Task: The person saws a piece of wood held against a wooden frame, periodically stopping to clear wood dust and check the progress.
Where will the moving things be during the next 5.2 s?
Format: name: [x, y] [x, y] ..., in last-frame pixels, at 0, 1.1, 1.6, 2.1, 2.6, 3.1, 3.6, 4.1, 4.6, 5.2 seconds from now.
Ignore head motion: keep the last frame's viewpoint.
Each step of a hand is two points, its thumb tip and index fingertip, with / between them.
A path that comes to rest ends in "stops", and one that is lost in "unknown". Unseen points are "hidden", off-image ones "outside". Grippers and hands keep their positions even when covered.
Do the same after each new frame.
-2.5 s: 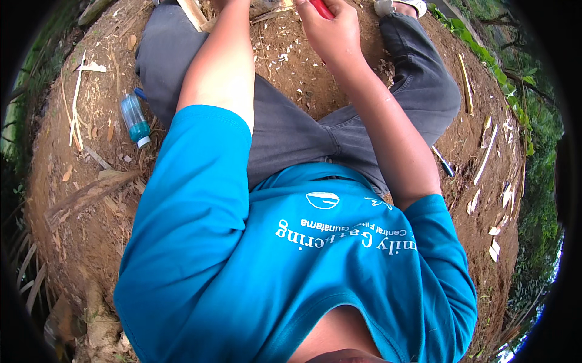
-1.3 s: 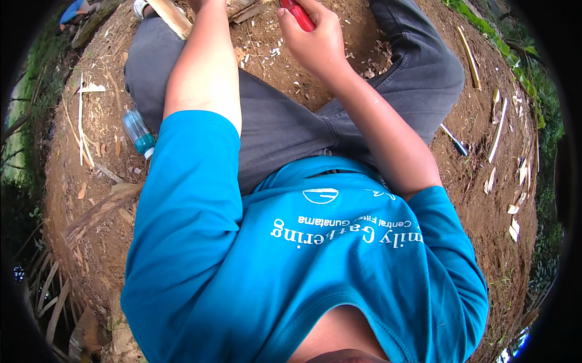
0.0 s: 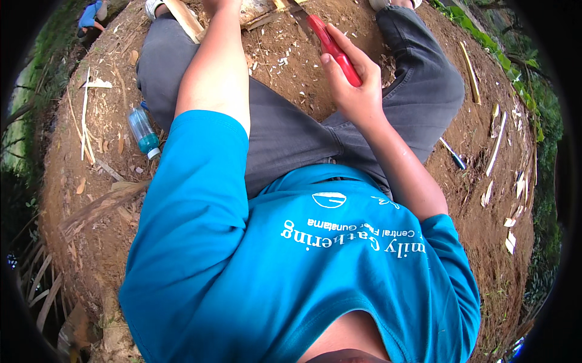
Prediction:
hand saw with red handle: [315, 25] [313, 13] [307, 11] [309, 8] [306, 7] [305, 24] [325, 44] [315, 17] [315, 20] [331, 51]
left hand: outside outside outside outside outside outside outside/[215, 2] outside stops
right hand: [326, 59]/[333, 29] [318, 32]/[323, 10] [313, 31]/[317, 7] [314, 28]/[321, 3] [295, 22]/outside [305, 64]/[318, 31] [325, 96]/[339, 55] [317, 54]/[325, 24] [316, 45]/[322, 19] outside

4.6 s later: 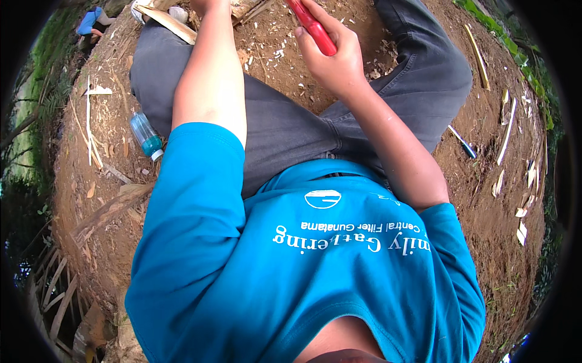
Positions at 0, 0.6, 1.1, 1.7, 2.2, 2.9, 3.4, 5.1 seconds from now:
hand saw with red handle: [298, 9] [315, 41] outside outside outside outside outside [316, 3]
wooden slat frame with board: [237, 9] [236, 12] outside outside outside outside outside outside
right hand: [302, 36]/[307, 8] outside outside outside [300, 14]/outside outside outside [329, 46]/[336, 16]

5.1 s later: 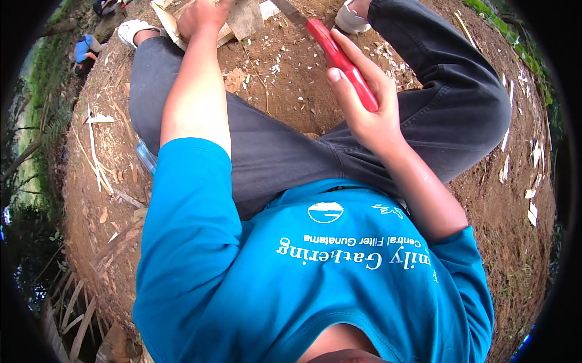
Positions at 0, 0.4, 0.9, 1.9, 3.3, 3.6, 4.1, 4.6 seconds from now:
hand saw with red handle: [309, 24] [286, 8] outside [305, 55] [279, 15] [279, 29] [281, 35] [293, 44]
wooden slat frame with board: [229, 16] [229, 17] [227, 16] [227, 20] [229, 26] [231, 35] stops
right hand: [327, 70]/[330, 34] [278, 21]/outside [288, 11]/outside [340, 126]/[343, 80] [292, 37]/[291, 11] [288, 61]/[291, 29] [292, 76]/[295, 39] [327, 100]/[330, 53]

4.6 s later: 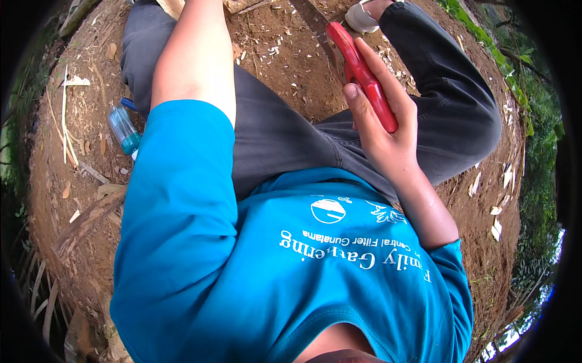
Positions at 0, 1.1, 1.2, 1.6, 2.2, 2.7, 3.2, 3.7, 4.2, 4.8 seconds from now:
hand saw with red handle: [326, 25] [325, 32] [336, 25] [310, 2] [335, 41] outside [332, 43] [343, 44] [334, 9] outside
wooden slat frame with board: [233, 5] outside outside [232, 0] outside outside outside outside outside outside
right hand: [348, 88]/[359, 44] [355, 104]/[368, 59] [367, 93]/[375, 46] [313, 13]/outside [369, 115]/[379, 68] [315, 32]/[323, 1] [361, 120]/[372, 77] [376, 119]/[387, 77] [357, 63]/[366, 26] [316, 20]/outside

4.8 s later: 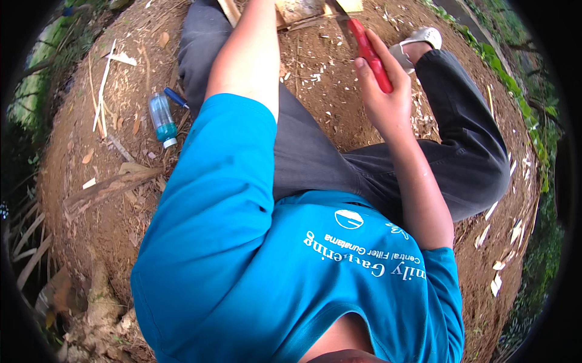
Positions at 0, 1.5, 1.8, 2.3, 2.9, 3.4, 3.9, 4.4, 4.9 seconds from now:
hand saw with red handle: [350, 22] [318, 1] [318, 1] [318, 1] outside [315, 9] [360, 25] [413, 21] [396, 1]
wooden slat frame with board: [289, 11] outside outside outside outside outside outside [309, 8] [314, 8]
left hand: outside [325, 0]/outside [311, 5]/outside [314, 1]/outside [322, 3]/outside [317, 5]/outside [307, 4]/outside outside outside
right hand: [358, 60]/[367, 34] [323, 76]/[320, 65] [164, 244]/[160, 213] [241, 16]/[234, 0] [309, 73]/[321, 53] [297, 73]/[310, 71] [353, 69]/[349, 82] [403, 98]/[395, 101] [408, 89]/[402, 89]

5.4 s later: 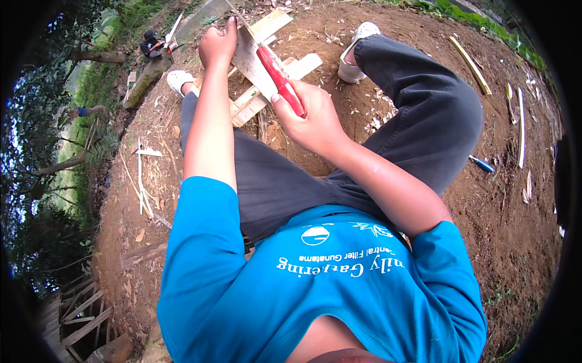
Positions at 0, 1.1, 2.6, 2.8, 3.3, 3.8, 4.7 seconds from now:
hand saw with red handle: [259, 45] [252, 35] [276, 70] [274, 40] [264, 37] [264, 37] [270, 56]
wooden slat frame with board: [255, 71] [251, 67] [245, 62] [250, 61] [247, 59] [250, 62] [242, 66]
left hand: [235, 23]/[222, 38] [231, 18]/[222, 26] [216, 16]/[208, 26] [225, 13]/[217, 23] [222, 14]/[213, 23] [225, 12]/[218, 20] [207, 16]/[205, 22]
right hand: [277, 99]/[287, 104] [259, 72]/[275, 86] [294, 118]/[306, 130] [281, 73]/[295, 89] [271, 64]/[287, 79] [269, 64]/[283, 81] [287, 106]/[307, 113]

